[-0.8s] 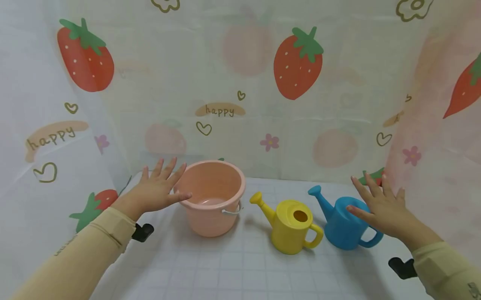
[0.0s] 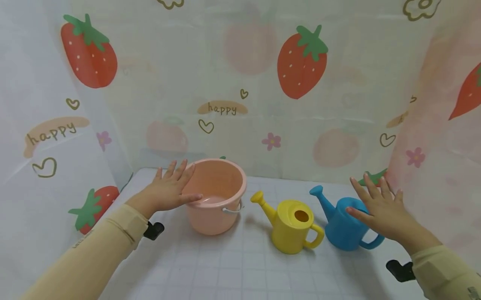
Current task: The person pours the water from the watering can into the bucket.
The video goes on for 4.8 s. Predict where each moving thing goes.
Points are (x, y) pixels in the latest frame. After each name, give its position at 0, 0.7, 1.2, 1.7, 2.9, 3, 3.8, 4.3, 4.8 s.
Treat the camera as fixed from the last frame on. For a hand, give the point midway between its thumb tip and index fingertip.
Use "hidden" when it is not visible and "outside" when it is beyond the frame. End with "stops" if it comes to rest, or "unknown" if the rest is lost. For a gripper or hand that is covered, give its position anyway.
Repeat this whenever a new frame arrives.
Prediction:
right hand: (338, 191) (333, 191) (329, 189) (326, 187) (318, 200) (316, 202) (305, 217) (303, 222) (304, 223)

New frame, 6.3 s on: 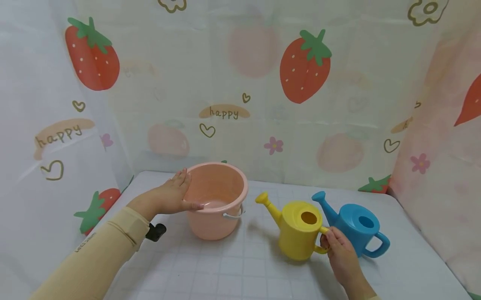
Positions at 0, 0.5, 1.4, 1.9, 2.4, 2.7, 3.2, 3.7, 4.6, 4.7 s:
yellow watering can: (299, 231) (308, 218) (309, 195) (297, 181) (287, 173) (281, 174) (278, 175) (275, 178) stops
right hand: (315, 225) (324, 215) (327, 193) (315, 176) (305, 166) (298, 165) (292, 163) (289, 165) (283, 161) (282, 161)

